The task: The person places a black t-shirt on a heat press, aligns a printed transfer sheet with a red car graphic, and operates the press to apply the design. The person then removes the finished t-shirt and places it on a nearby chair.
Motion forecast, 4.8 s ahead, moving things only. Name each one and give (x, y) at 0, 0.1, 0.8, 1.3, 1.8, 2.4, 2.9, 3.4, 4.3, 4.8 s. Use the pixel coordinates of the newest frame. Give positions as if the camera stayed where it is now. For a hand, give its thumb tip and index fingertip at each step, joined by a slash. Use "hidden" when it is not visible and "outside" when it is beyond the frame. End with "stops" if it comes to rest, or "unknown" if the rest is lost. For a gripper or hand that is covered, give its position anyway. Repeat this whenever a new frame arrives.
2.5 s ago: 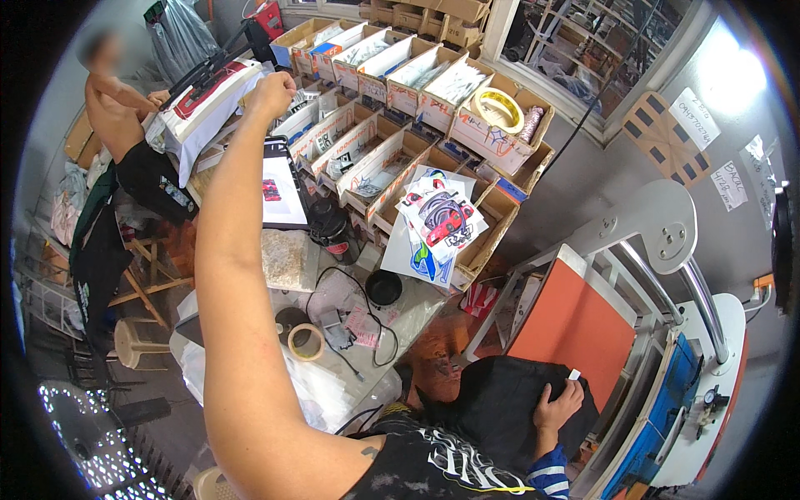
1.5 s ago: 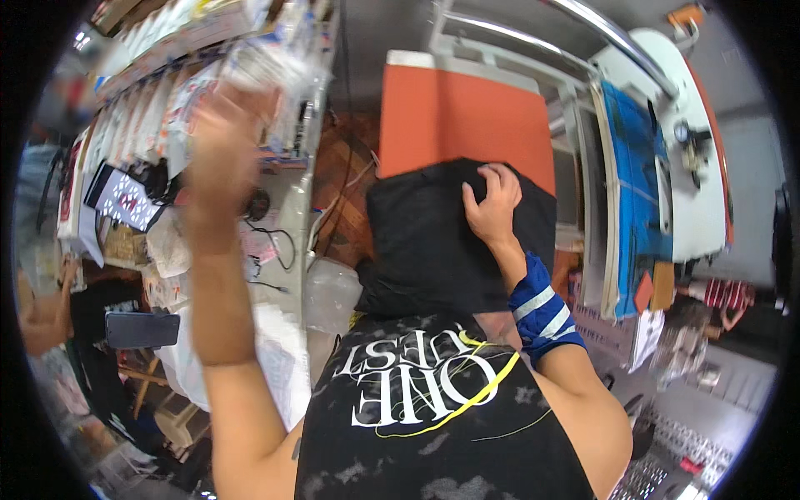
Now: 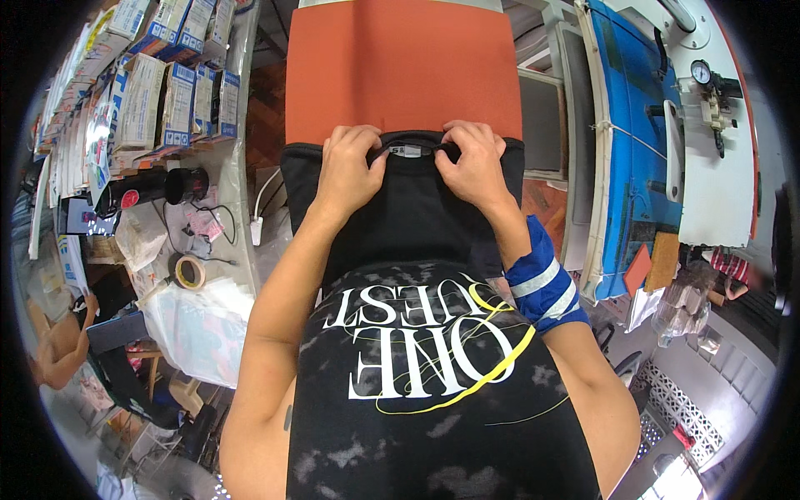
black t-shirt: (406, 210) (407, 210) (410, 193) (406, 203) (405, 205) (411, 202) stops
small neck label transfer: (405, 151) (406, 150) (411, 141) (410, 145) (416, 140) (414, 133) (414, 133) (414, 133) (416, 140) (416, 140)
left hand: (381, 154)/(375, 145) (381, 153)/(376, 145) (376, 103)/(376, 95) (384, 151)/(374, 152) (404, 138)/(416, 123) (397, 163)/(405, 144) (398, 164)/(404, 145) unknown
right hand: (441, 153)/(447, 143) (440, 152)/(447, 144) (444, 107)/(455, 99) (436, 158)/(443, 148) (430, 171)/(425, 150) (430, 164)/(429, 144) (431, 164)/(430, 143) (431, 164)/(431, 143) (694, 223)/(695, 229) (676, 212)/(683, 213)

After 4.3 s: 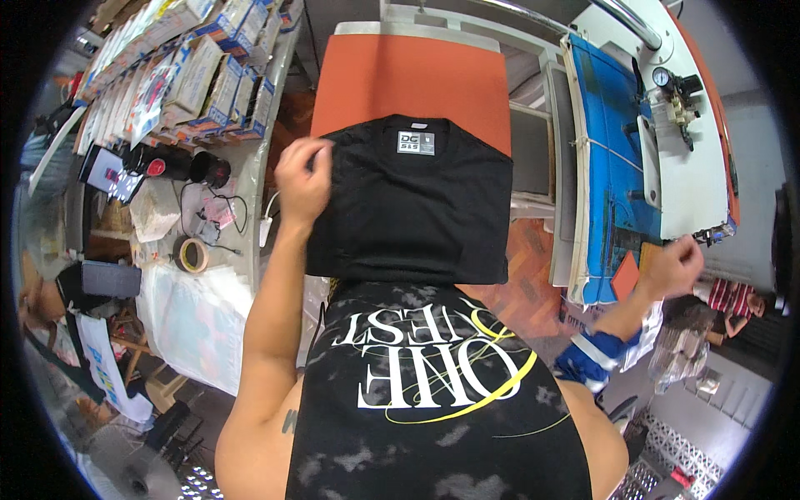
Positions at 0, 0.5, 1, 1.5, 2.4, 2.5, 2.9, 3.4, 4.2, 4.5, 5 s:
blue and white heat press swing head: (648, 160) (644, 162) (528, 144) (435, 125) (428, 129) (420, 129) (424, 124) (429, 127) (422, 128) stops
left hand: (325, 152)/(326, 149) (297, 270)/(298, 269) (339, 336)/(338, 333) (348, 370)/(347, 370) (141, 254)/(143, 257) (142, 252)/(146, 258) (246, 246)/(253, 245) (288, 290)/(289, 285) (143, 253)/(143, 263) stops
right hand: (674, 222)/(676, 230) (658, 221)/(667, 226) (550, 204)/(644, 188) (457, 181)/(549, 139) (429, 201)/(454, 198) (430, 201)/(456, 199) (429, 202)/(455, 202) (410, 228)/(435, 207) (438, 204)/(463, 193) (447, 196)/(472, 181) (451, 190)/(474, 182)

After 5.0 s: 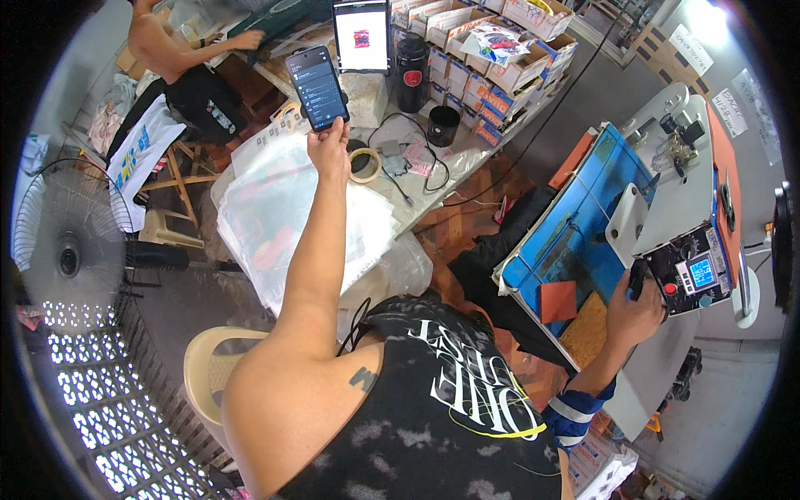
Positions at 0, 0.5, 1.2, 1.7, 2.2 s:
left hand: (339, 120)/(329, 122) (347, 113)/(328, 112) (342, 97)/(304, 109) (346, 109)/(307, 108) (345, 113)/(306, 109)

